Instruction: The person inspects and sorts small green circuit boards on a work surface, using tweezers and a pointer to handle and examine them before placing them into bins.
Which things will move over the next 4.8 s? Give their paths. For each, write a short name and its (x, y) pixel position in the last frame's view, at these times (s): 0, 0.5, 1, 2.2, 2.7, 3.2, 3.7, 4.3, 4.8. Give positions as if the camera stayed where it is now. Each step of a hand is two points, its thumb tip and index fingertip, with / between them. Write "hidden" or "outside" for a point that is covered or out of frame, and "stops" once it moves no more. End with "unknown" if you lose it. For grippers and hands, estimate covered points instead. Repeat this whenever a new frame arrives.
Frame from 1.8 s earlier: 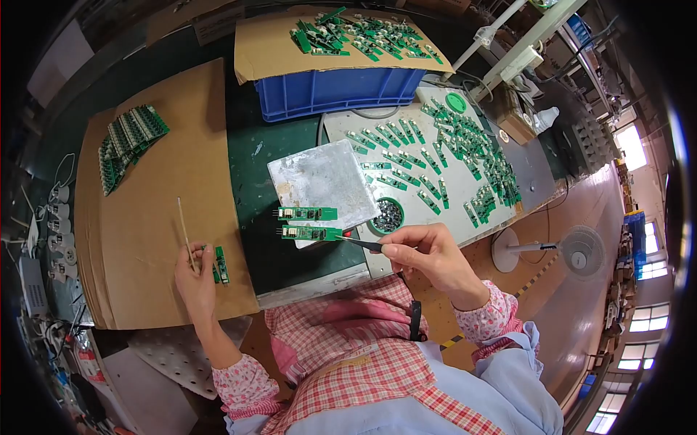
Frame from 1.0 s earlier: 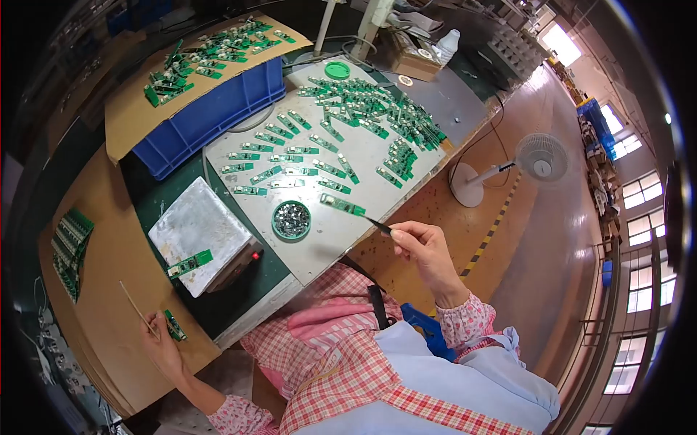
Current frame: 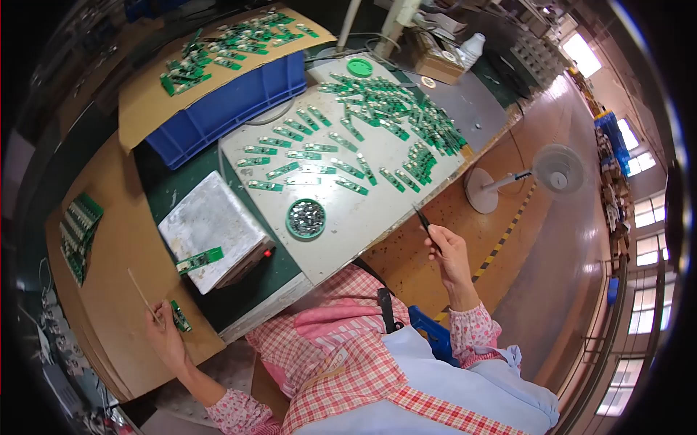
black metal tweezers: (425, 222) (266, 234) (189, 261) (189, 262) (313, 207) (240, 212) (198, 245) (202, 243) (276, 272)
right hand: (432, 228)/(424, 227) (285, 240)/(265, 226) (219, 259)/(199, 248) (225, 263)/(198, 250) (338, 209)/(335, 201) (269, 215)/(259, 203) (223, 236)/(207, 233) (231, 239)/(215, 229) (292, 276)/(290, 273)

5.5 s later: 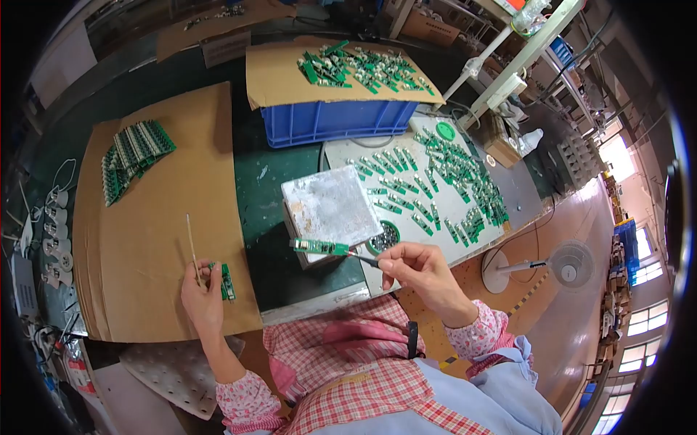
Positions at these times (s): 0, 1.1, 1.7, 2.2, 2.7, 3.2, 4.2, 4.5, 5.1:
black metal tweezers: (369, 261) (471, 239) (458, 230) (463, 241) (402, 307) (338, 345) (375, 327) (391, 302) (393, 305)
thin wooden stick: (193, 249) (193, 246) (191, 249) (192, 250) (182, 292) (265, 330) (277, 332) (247, 289) (258, 242)
small green circuit board: (321, 248) (462, 214) (447, 209) stops
small green circuit board: (211, 272) (211, 272) (211, 272) (211, 272) (220, 315) (303, 338) (335, 334) (316, 297) (320, 248)
left hand: (215, 266)/(209, 267) (213, 262)/(208, 262) (213, 265)/(208, 266) (220, 267)/(208, 264) (214, 297)/(206, 287) (290, 330)/(285, 322) (304, 339)/(299, 337) (283, 306)/(276, 303) (287, 250)/(286, 256)
right hand: (386, 263)/(378, 265) (476, 249)/(468, 248) (462, 236)/(456, 237) (468, 250)/(460, 254) (391, 321)/(393, 308) (328, 352)/(325, 335) (366, 333)/(363, 320) (371, 309)/(370, 288) (369, 304)/(366, 300)

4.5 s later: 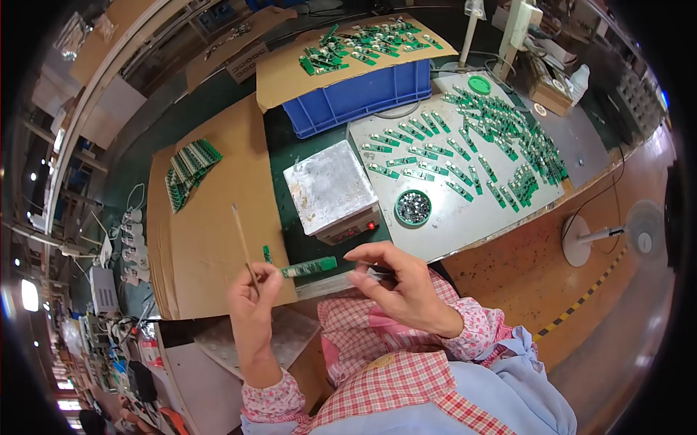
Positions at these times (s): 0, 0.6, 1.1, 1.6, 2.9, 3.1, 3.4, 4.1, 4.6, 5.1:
black metal tweezers: (379, 273) (405, 278) (401, 281) (398, 285) (309, 299) (311, 302) (301, 315) (311, 331) (540, 296) (570, 307)
thin wooden stick: (247, 259) (264, 222) (267, 221) (247, 247) hidden hidden hidden (193, 403) (412, 280) (494, 138)
small green circuit board: (308, 266) (312, 221) stops
small green circuit board: (268, 257) (268, 257) (268, 257) (268, 257) (306, 301) (308, 307) (304, 319) (303, 335) (498, 281) (546, 287)
small green circuit board: hidden hidden hidden hidden (141, 425) (141, 425) (141, 425) (174, 405) (442, 328) (515, 170)
left hand: (277, 273)/(275, 271) (285, 226)/(288, 232) (283, 225)/(290, 235) (266, 262)/(256, 264) (242, 328)/(249, 326) (189, 393)/(198, 388) (176, 428)/(173, 415) (186, 399)/(187, 392) (438, 313)/(434, 307) (509, 156)/(498, 164)
right hand: (356, 279)/(355, 258) (380, 276)/(379, 273) (378, 282)/(376, 277) (376, 287)/(376, 283) (295, 306)/(300, 307) (299, 312)/(302, 311) (292, 326)/(296, 325) (297, 338)/(298, 335) (516, 290)/(514, 285) (562, 296)/(558, 294)

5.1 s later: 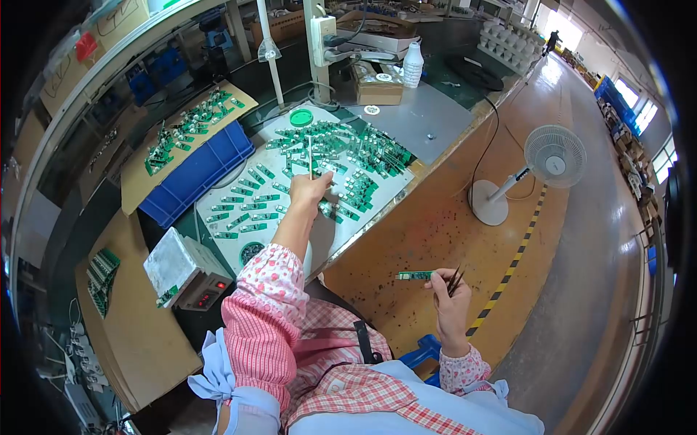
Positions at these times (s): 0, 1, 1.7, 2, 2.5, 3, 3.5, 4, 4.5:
black metal tweezers: (454, 282) (238, 310) (206, 294) (205, 300) (208, 298) (210, 278) (183, 236) (185, 253) (161, 252)
thin wooden stick: (310, 163) (175, 341) (130, 286) (138, 283) (140, 280) (113, 326) (121, 351) (142, 343) (151, 343)
small green circuit board: (415, 275) (213, 332) (162, 284) (168, 286) stops
left hand: (331, 172)/(325, 184) (191, 348)/(190, 348) (140, 294)/(145, 299) (148, 292)/(153, 301) (148, 291)/(154, 301) (110, 324)/(125, 321) (119, 352)/(124, 339) (139, 346)/(145, 335) (149, 344)/(154, 337)
right hand: (435, 276)/(432, 276) (217, 322)/(220, 319) (191, 307)/(192, 300) (192, 311)/(191, 305) (195, 309)/(194, 303) (208, 272)/(204, 249) (183, 241)/(180, 240) (180, 263)/(181, 251) (156, 256)/(160, 251)

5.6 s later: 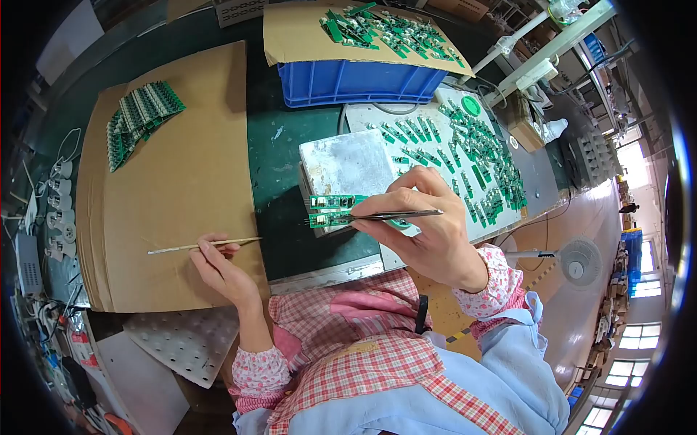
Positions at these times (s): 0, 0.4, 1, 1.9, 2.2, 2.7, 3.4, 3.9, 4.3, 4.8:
black metal tweezers: (395, 214) (396, 214) (397, 212) (396, 210) (398, 210) (457, 209) (421, 264) (414, 236) (408, 233) (406, 239)
right hand: (365, 226)/(363, 213) (366, 225)/(362, 213) (366, 226)/(364, 209) (365, 224)/(362, 210) (368, 225)/(367, 209) (440, 213)/(446, 200) (429, 271)/(430, 262) (423, 242)/(415, 238) (415, 237)/(407, 234) (414, 241)/(406, 241)

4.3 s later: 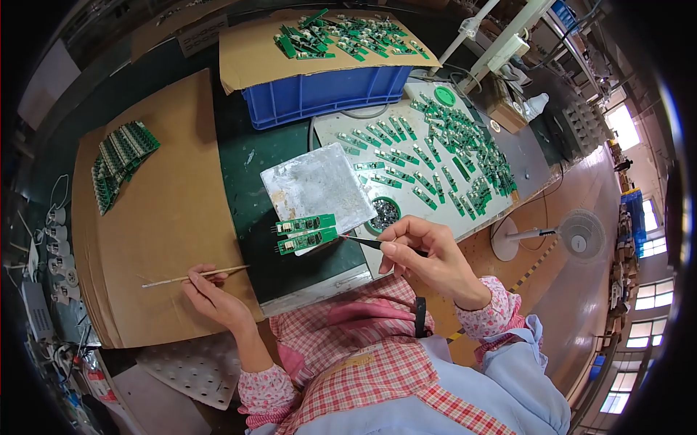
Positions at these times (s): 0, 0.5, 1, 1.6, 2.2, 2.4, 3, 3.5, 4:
black metal tweezers: (381, 245) (379, 252) (468, 245) (474, 246) (408, 223) (346, 225) (325, 223) stops
small green circuit board: (307, 240) (309, 253) (447, 218) (452, 218) hidden hidden hidden hidden hidden
right hand: (387, 248)/(381, 245) (387, 252)/(380, 253) (477, 253)/(469, 252) (483, 251)/(475, 252) (423, 231)/(424, 216) (378, 232)/(370, 217) (355, 231)/(342, 213) (353, 232)/(343, 215) (358, 235)/(350, 217)

